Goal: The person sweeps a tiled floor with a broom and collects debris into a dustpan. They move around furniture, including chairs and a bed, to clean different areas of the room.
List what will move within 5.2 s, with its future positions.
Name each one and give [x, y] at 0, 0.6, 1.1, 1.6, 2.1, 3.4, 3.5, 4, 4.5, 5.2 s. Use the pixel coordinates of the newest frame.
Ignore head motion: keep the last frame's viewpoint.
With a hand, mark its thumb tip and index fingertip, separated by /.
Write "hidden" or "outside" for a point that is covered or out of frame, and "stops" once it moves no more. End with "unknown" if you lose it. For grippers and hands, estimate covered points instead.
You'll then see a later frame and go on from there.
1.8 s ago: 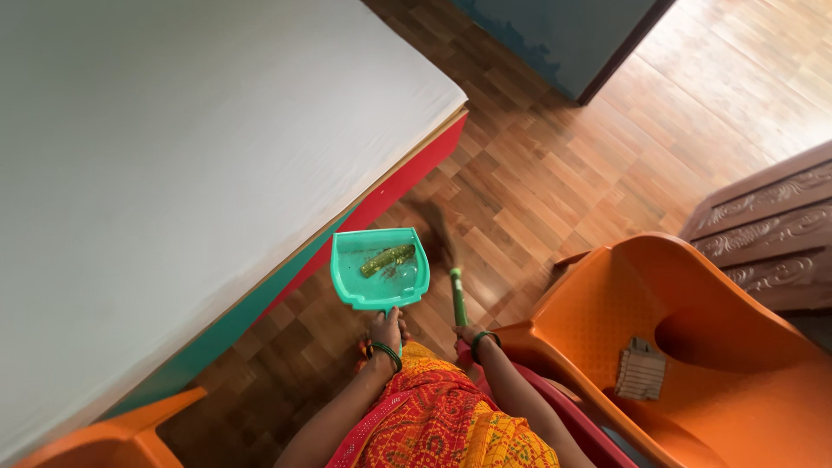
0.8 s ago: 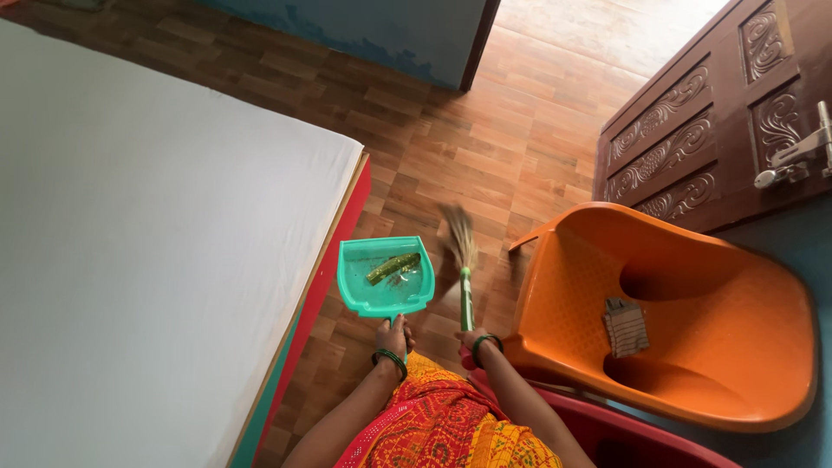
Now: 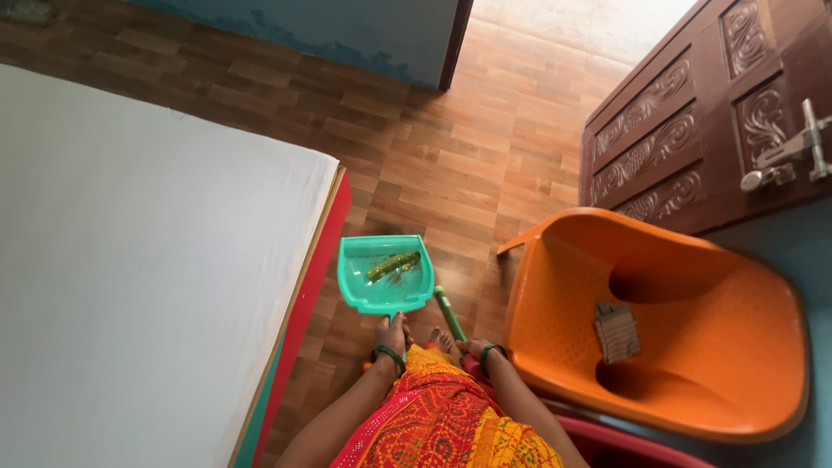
teal plastic dustpan: [386, 277] [412, 234] [422, 215] [426, 177] [410, 149] [378, 105] [380, 101] [381, 88] [363, 68] [311, 51]
grass broom with green handle: [438, 292] [444, 268] [479, 207] [451, 212] [455, 144] [417, 126] [411, 131] [417, 80] [403, 107] [353, 57]
left hand: [400, 313]/[405, 321] [426, 266]/[431, 274] [438, 243]/[443, 251] [439, 208]/[443, 215] [422, 179]/[427, 187] [399, 126]/[405, 133] [400, 122]/[407, 129] [404, 106]/[412, 112] [387, 87]/[393, 92] [335, 65]/[344, 70]
right hand: [452, 342]/[459, 355] [447, 286]/[452, 293] [475, 251]/[480, 262] [455, 225]/[456, 233] [445, 187]/[452, 199] [424, 144]/[430, 147] [427, 149]/[437, 154] [433, 118]/[443, 123] [414, 118]/[421, 118] [359, 75]/[367, 77]

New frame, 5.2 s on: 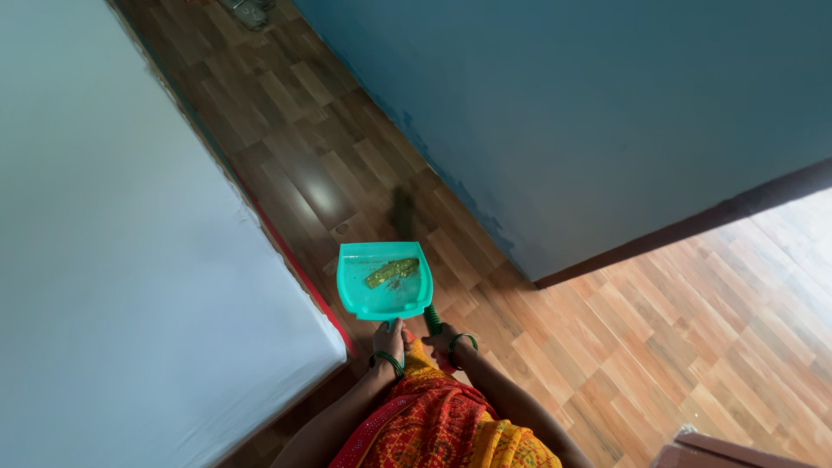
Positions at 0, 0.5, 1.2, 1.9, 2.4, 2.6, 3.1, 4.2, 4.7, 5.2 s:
teal plastic dustpan: [385, 282] [372, 254] [365, 229] [366, 226] [355, 216] [349, 210] [320, 177] [279, 135] [265, 129] [256, 94]
grass broom with green handle: [428, 306] [405, 293] [399, 259] [407, 187] [397, 243] [392, 191] [366, 197] [319, 172] [319, 96] [299, 122]
left hand: [397, 316]/[403, 325] [386, 287]/[391, 295] [385, 253]/[392, 262] [392, 247]/[398, 255] [383, 236]/[390, 243] [376, 231]/[382, 237] [346, 198]/[352, 203] [300, 155]/[308, 162] [289, 149]/[296, 155] [279, 109]/[287, 116]
right hand: [417, 336]/[428, 335] [414, 328]/[423, 334] [405, 281]/[411, 283] [420, 241]/[431, 244] [415, 260]/[425, 265] [409, 231]/[418, 241] [370, 211]/[376, 218] [322, 182]/[327, 193] [316, 138]/[326, 151] [300, 128]/[313, 136]

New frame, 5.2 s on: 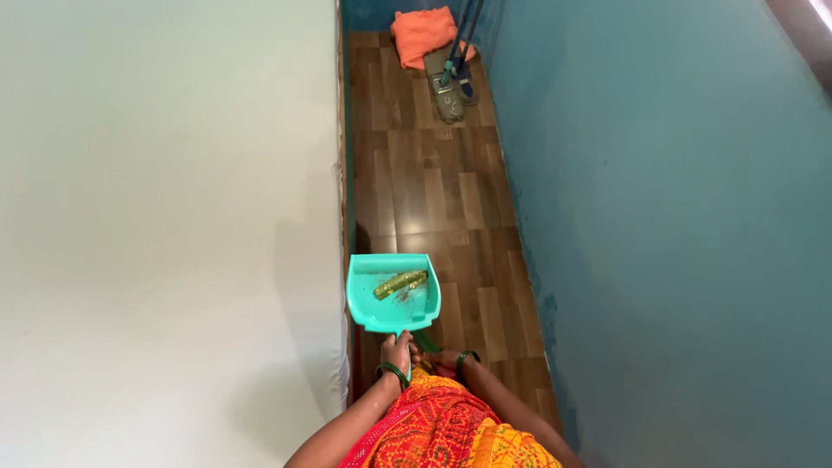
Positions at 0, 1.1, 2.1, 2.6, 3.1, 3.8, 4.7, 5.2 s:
teal plastic dustpan: [393, 295] [392, 223] [361, 174] [359, 164] [378, 130] [387, 101] [376, 45] [367, 27]
grass broom with green handle: [420, 338] [419, 271] [392, 221] [410, 139] [417, 158] [415, 135] [406, 72] [404, 26]
left hand: [407, 328]/[411, 337] [406, 252]/[411, 261] [372, 202]/[377, 211] [372, 186]/[377, 195] [391, 153]/[395, 162] [401, 125]/[405, 133] [389, 66]/[391, 74] [380, 50]/[380, 58]
right hand: [417, 348]/[426, 363] [419, 284]/[418, 292] [391, 231]/[393, 246] [396, 180]/[395, 192] [417, 171]/[419, 184] [414, 152]/[418, 158] [401, 83]/[407, 92] [408, 49]/[408, 62]

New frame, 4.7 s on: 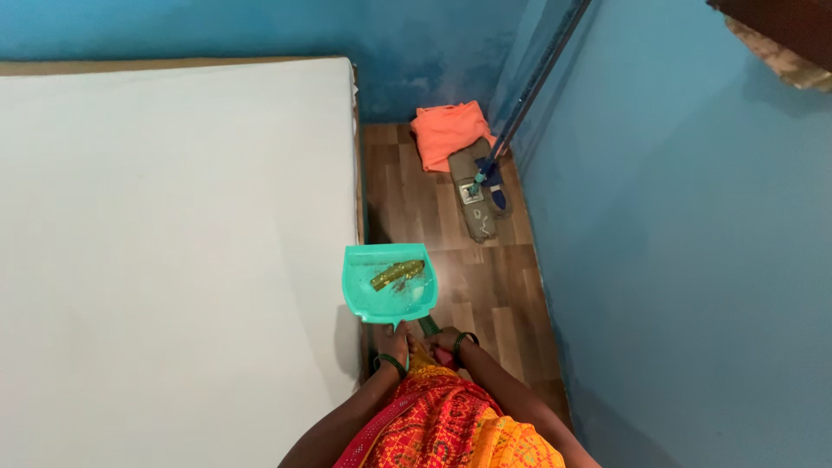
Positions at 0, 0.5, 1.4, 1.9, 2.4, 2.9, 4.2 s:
teal plastic dustpan: [390, 285] [381, 255] [428, 291] [476, 313] [491, 302] [505, 316] outside
grass broom with green handle: [425, 320] [427, 248] [484, 287] [538, 357] [546, 324] [484, 372] outside
left hand: [404, 317]/[406, 323] [394, 289]/[394, 296] [430, 327]/[432, 338] [470, 351]/[469, 360] [475, 335]/[471, 343] [476, 339]/[469, 347] outside
right hand: [419, 338]/[425, 348] [430, 283]/[429, 292] [464, 322]/[456, 329] [509, 367]/[499, 373] [492, 347]/[478, 354] [464, 376]/[445, 381] outside

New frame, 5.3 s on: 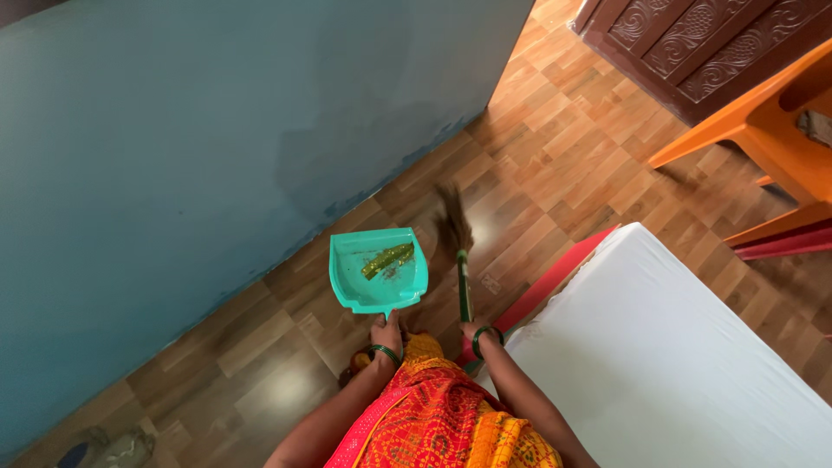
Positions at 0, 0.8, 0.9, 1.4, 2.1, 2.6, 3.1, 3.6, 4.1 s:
teal plastic dustpan: [378, 272] [481, 244] [484, 237] [492, 214] [509, 202] [538, 210] [570, 209] [578, 204] [579, 174]
grass broom with green handle: [462, 257] [540, 275] [554, 261] [556, 272] [599, 253] [590, 208] [571, 274] [636, 204] [562, 244]
left hand: [394, 306]/[397, 315] [481, 281]/[482, 291] [483, 276]/[486, 286] [489, 251]/[488, 260] [504, 238]/[504, 247] [538, 246]/[536, 256] [572, 246]/[573, 255] [582, 239]/[582, 249] [580, 210]/[580, 220]
right hand: [454, 321]/[462, 330] [524, 340]/[531, 342] [529, 329]/[535, 332] [523, 294]/[521, 308] [554, 270]/[547, 285] [569, 269]/[569, 273] [585, 305]/[585, 303] [612, 271]/[621, 273] [578, 275]/[579, 273]

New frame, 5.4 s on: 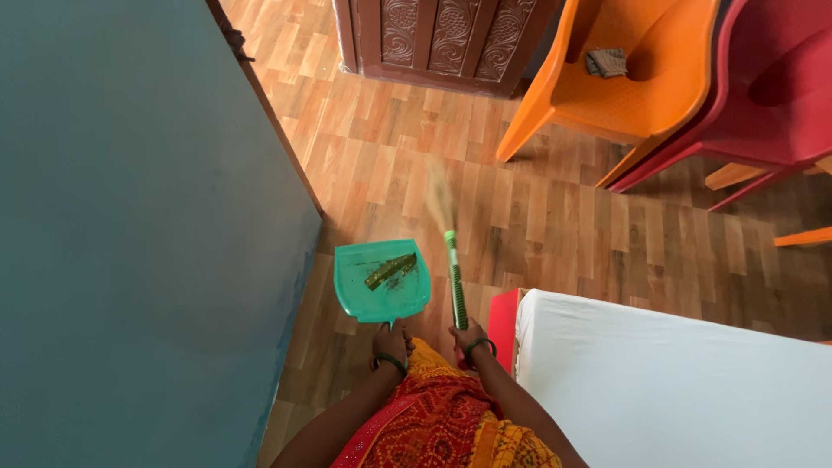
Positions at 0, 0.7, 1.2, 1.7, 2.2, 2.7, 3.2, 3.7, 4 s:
teal plastic dustpan: [382, 282] [387, 270] [395, 253] [399, 242] [398, 228] [400, 222] [400, 222] [418, 196] [438, 173]
grass broom with green handle: [451, 244] [432, 287] [488, 220] [439, 270] [476, 226] [413, 267] [470, 218] [444, 234] [483, 158]
left hand: [398, 317]/[404, 327] [409, 303]/[413, 313] [416, 287]/[421, 293] [416, 274]/[421, 282] [410, 261]/[414, 270] [409, 254]/[410, 262] [408, 253]/[410, 260] [429, 225]/[430, 232] [452, 200]/[454, 208]
right hand: [446, 323]/[456, 322] [436, 321]/[442, 320] [465, 279]/[474, 286] [449, 307]/[458, 296] [456, 283]/[471, 292] [423, 307]/[436, 292] [450, 269]/[460, 275] [451, 269]/[462, 261] [486, 220]/[497, 218]

